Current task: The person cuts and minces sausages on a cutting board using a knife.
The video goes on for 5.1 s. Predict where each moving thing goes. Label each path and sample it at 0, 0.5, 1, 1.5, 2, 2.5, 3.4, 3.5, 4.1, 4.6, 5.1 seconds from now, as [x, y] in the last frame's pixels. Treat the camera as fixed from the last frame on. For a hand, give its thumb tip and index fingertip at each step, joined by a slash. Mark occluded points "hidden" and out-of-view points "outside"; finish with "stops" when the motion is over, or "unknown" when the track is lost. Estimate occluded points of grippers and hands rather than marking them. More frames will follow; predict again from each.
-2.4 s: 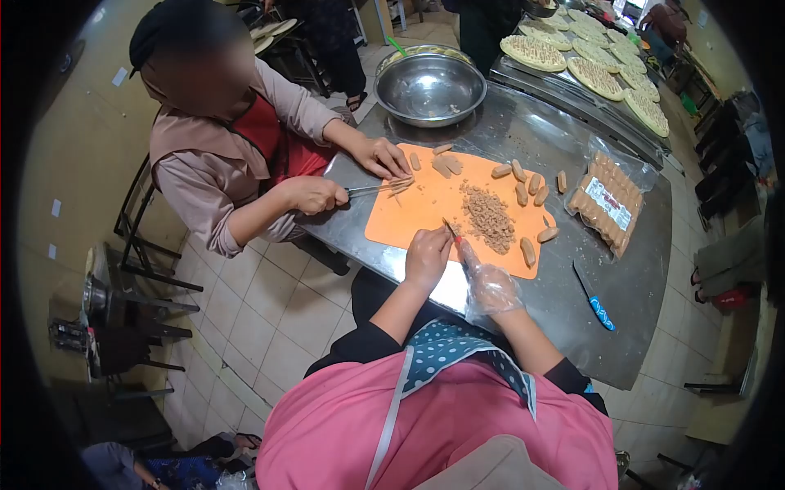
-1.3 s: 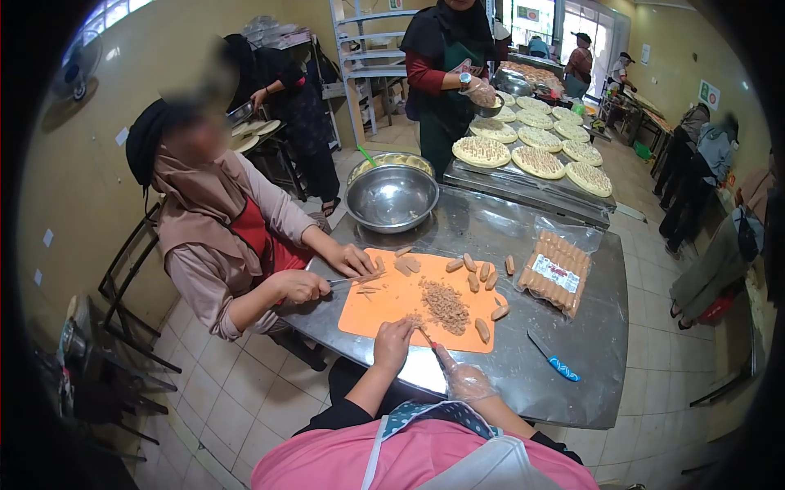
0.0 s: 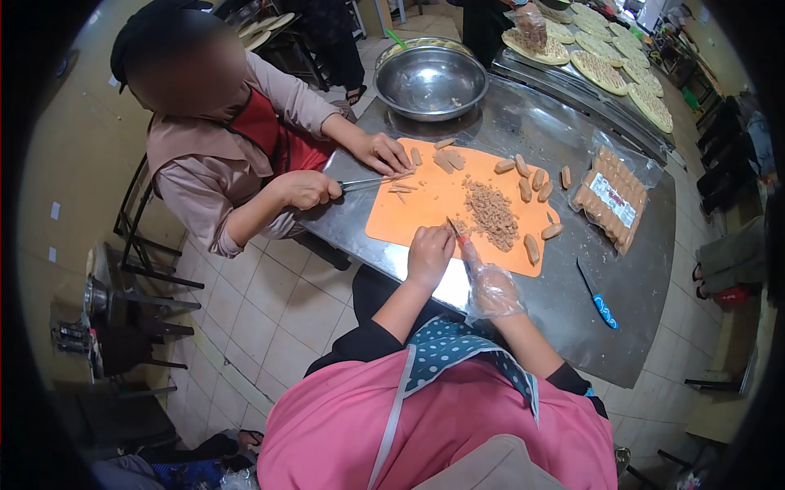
red-handled cutter knife: [461, 240] [476, 261] [459, 240] [477, 258] [467, 257] [467, 250] [475, 262] [474, 260] [457, 242] [458, 243] [463, 251]
right hand: [475, 277]/[470, 241] [489, 300]/[486, 267] [475, 278]/[469, 242] [490, 298]/[486, 261] [480, 298]/[474, 257] [482, 287]/[475, 253] [495, 302]/[485, 262] [492, 301]/[483, 260] [479, 278]/[465, 243] [476, 280]/[467, 242] [478, 292]/[470, 254]

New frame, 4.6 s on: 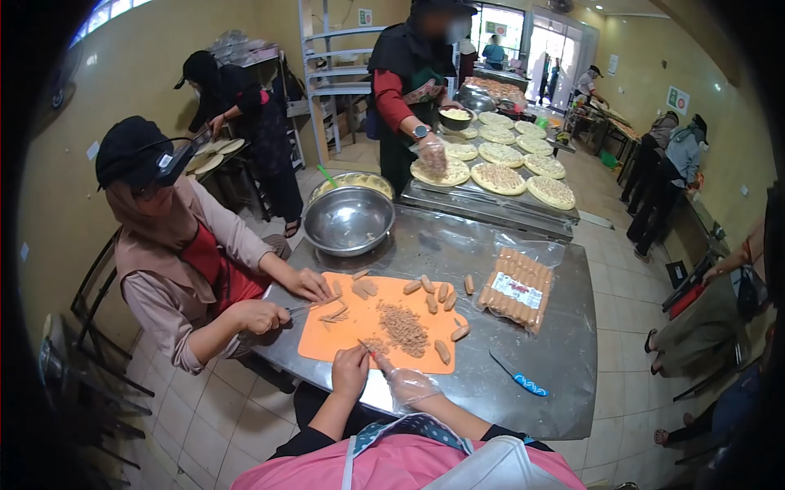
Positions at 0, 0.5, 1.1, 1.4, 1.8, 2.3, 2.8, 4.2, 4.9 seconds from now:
red-handled cutter knife: [374, 355] [379, 361] [399, 372] [381, 363] [378, 362] [377, 363] [395, 376] [397, 354] [394, 355]
right hand: [395, 383]/[382, 353] [397, 393]/[385, 363] [414, 391]/[404, 369] [398, 388]/[389, 363] [395, 388]/[384, 363] [402, 392]/[384, 361] [413, 397]/[404, 370] [404, 375]/[399, 347] [399, 371]/[392, 342]

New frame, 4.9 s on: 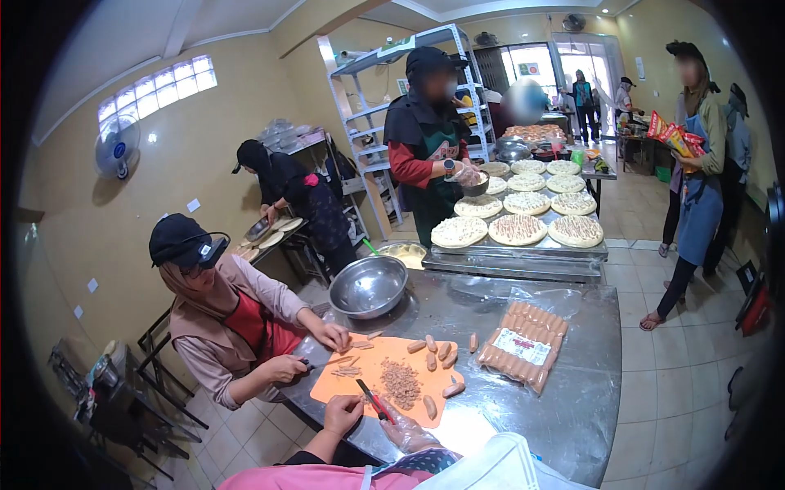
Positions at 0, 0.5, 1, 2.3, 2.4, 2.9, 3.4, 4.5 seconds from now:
red-handled cutter knife: [377, 403] [375, 403] [373, 402] [382, 408] [378, 407] [328, 415] stops
right hand: [380, 419]/[380, 392] [380, 423]/[379, 397] [383, 424]/[381, 401] [402, 431]/[394, 412] [399, 429]/[394, 409] unknown

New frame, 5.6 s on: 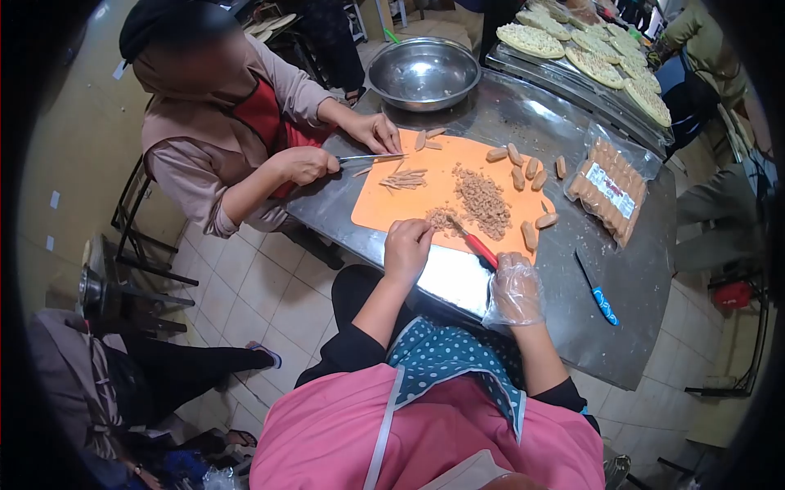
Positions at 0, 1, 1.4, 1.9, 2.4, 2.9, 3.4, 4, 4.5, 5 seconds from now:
red-handled cutter knife: [473, 243] [449, 244] [444, 238] [458, 257] [472, 241] [462, 238] stops
left hand: [431, 230]/[428, 228] [434, 230]/[430, 225] [435, 231]/[432, 227] [434, 230]/[429, 226] [448, 224]/[444, 222] [445, 223]/[442, 224] [445, 224]/[442, 224] [442, 226]/[439, 226] stops
right hand: [500, 272]/[500, 261] [464, 282]/[459, 250] [469, 283]/[455, 241] [479, 301]/[470, 263] [484, 280]/[481, 249] [478, 277]/[473, 245] [485, 299]/[477, 253] [483, 289]/[471, 248] stops

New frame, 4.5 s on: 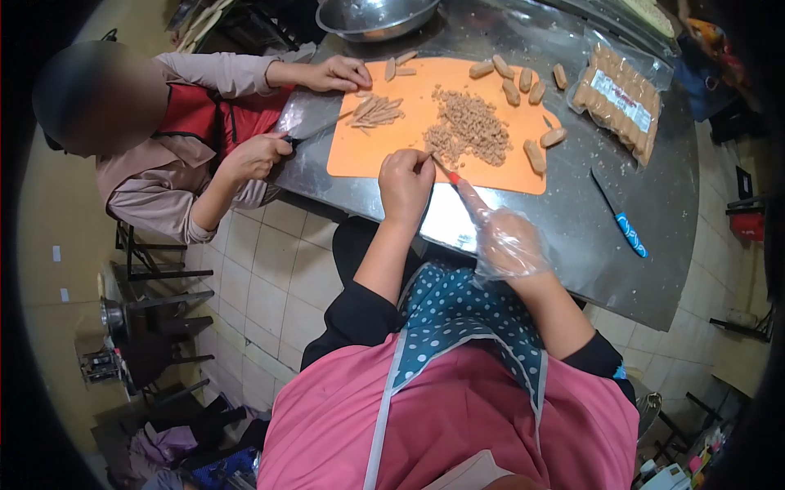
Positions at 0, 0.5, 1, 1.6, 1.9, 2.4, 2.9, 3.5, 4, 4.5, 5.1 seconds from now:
red-handled cutter knife: [454, 178] [454, 175] [457, 186] [446, 174] [440, 166] [461, 183] [477, 177] [479, 180] [482, 175] [496, 170] [499, 160]
right hand: [490, 235]/[469, 184] [486, 230]/[469, 183] [493, 244]/[472, 195] [480, 225]/[459, 181] [477, 217]/[456, 173] [487, 223]/[475, 190] [497, 218]/[492, 184] [494, 216]/[489, 181] [495, 218]/[490, 217] [503, 214]/[499, 214] [506, 202]/[508, 205]

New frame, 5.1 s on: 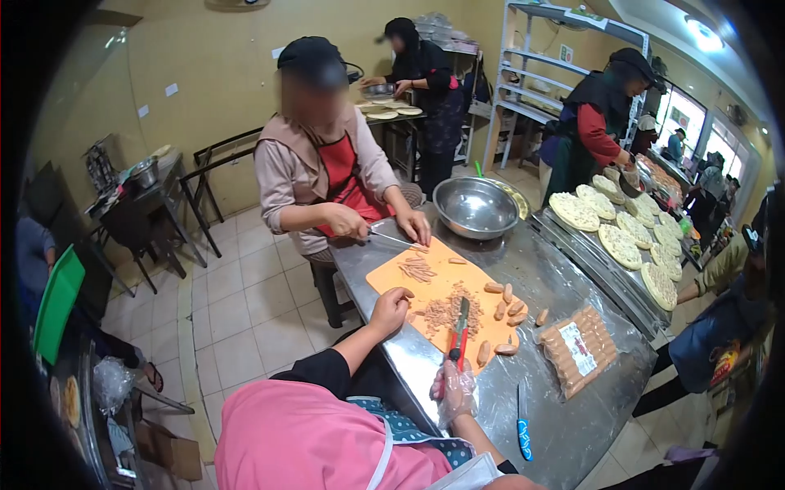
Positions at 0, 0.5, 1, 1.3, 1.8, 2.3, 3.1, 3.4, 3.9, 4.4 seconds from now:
left hand: [405, 301]/[410, 298] [418, 320]/[405, 300] [414, 325]/[410, 300] [410, 319]/[409, 299] [407, 320]/[406, 301] [401, 313]/[402, 301] [416, 301]/[415, 295] [412, 299]/[411, 294] [406, 301]/[407, 297] [417, 318]/[418, 305]
right hand: [446, 360]/[447, 365] [450, 362]/[450, 361] [450, 364]/[450, 363] [450, 364]/[451, 363] [452, 363]/[453, 361] [453, 363]/[453, 362] [452, 362]/[452, 364] [453, 364]/[453, 365] [455, 361]/[456, 357] [441, 365]/[451, 346]

